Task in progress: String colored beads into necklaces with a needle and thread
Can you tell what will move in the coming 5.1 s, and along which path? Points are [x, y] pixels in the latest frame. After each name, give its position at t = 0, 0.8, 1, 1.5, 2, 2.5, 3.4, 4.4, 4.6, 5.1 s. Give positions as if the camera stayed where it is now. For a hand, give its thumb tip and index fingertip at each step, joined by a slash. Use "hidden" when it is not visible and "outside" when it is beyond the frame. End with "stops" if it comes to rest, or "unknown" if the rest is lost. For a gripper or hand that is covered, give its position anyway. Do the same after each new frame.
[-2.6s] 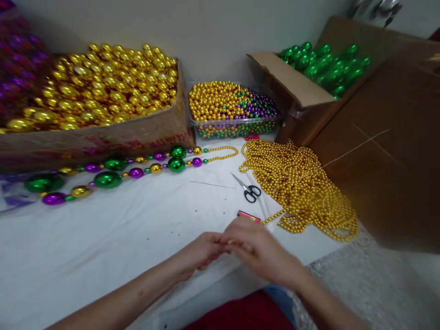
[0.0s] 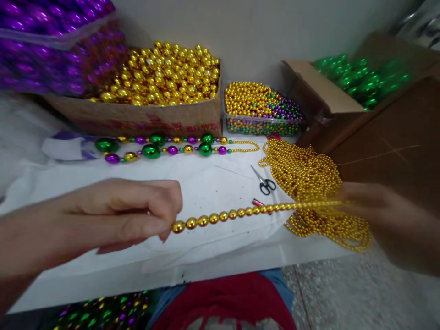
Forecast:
short strand of small gold beads on thread: hidden [220, 244] [232, 252] [234, 245] [226, 243] [217, 244] [238, 235] [271, 251] [247, 253] [221, 263]

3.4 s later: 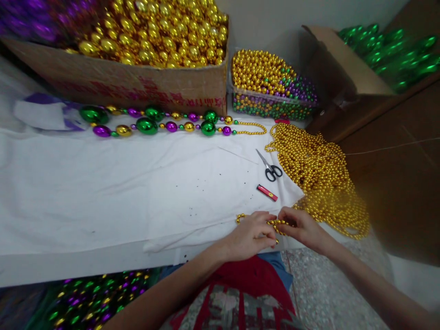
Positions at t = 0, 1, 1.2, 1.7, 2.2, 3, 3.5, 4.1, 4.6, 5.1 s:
short strand of small gold beads on thread: [242, 218] [277, 236] [253, 237] [223, 244] [232, 255] [236, 248] [238, 249] [235, 250] [235, 254] [238, 256]
left hand: [278, 245]/[277, 248] [261, 243]/[268, 250] [223, 239]/[222, 250] [176, 245]/[176, 253] [179, 260]/[178, 266] [185, 253]/[182, 260] [185, 253]/[182, 261] [184, 256]/[181, 264] [178, 261]/[176, 267] [178, 261]/[176, 267]
right hand: [277, 225]/[282, 228] [293, 212]/[296, 222] unknown

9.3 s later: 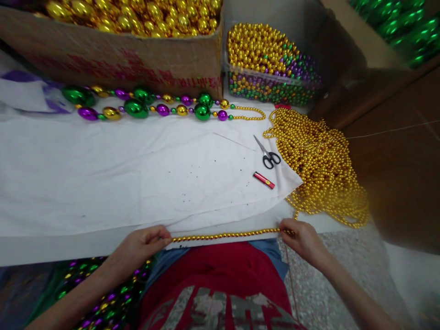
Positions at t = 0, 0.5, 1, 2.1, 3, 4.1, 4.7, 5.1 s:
short strand of small gold beads on thread: [225, 235] [222, 192] [221, 191] [193, 195] [173, 200] [196, 190] [198, 181] [198, 181]
left hand: [174, 240]/[169, 247] [163, 196]/[161, 203] [227, 179]/[235, 176] [175, 191]/[173, 200] [181, 154]/[188, 149] [196, 162]/[203, 162] [231, 161]/[227, 170] [215, 147]/[213, 158]
right hand: [284, 233]/[283, 238] [278, 203]/[279, 208] [254, 190]/[254, 194] unknown

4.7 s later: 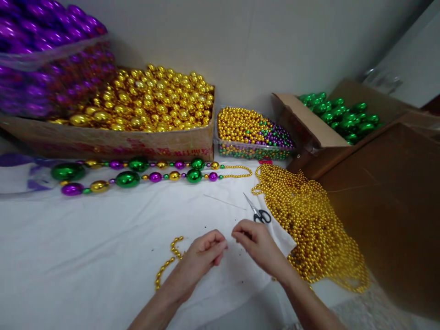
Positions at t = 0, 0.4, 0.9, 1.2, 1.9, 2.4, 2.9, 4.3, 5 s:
left hand: [228, 242]/[224, 251] [212, 227]/[209, 235] [217, 234]/[212, 245] [224, 236]/[219, 245] [226, 225]/[224, 226] [208, 239]/[203, 242] [218, 246]/[214, 254] [227, 249]/[224, 254] [221, 243]/[227, 252]
right hand: [240, 226]/[237, 232] [292, 186]/[294, 187] [280, 192]/[282, 192] [295, 198]/[292, 202] [254, 273]/[251, 283] [250, 269]/[245, 269] [222, 247]/[219, 254] [236, 246]/[235, 252] [224, 260]/[219, 267]

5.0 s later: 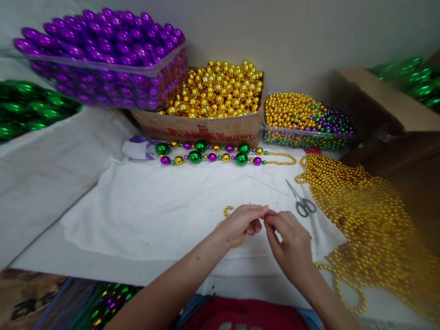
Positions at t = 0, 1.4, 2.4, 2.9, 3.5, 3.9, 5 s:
short strand of small gold beads on thread: [225, 214] [225, 214] [225, 214] [225, 214] [225, 214] [225, 214] [246, 232]
left hand: [269, 209]/[272, 219] [262, 216]/[260, 217] [264, 224]/[266, 226] [268, 223]/[267, 227] [260, 219]/[258, 226] [259, 210]/[257, 216] [246, 229]/[238, 237]
right hand: [270, 224]/[265, 228] [270, 220]/[265, 214] [269, 225]/[263, 227] [284, 212]/[283, 213] [287, 220]/[286, 226] [296, 206]/[290, 204] unknown

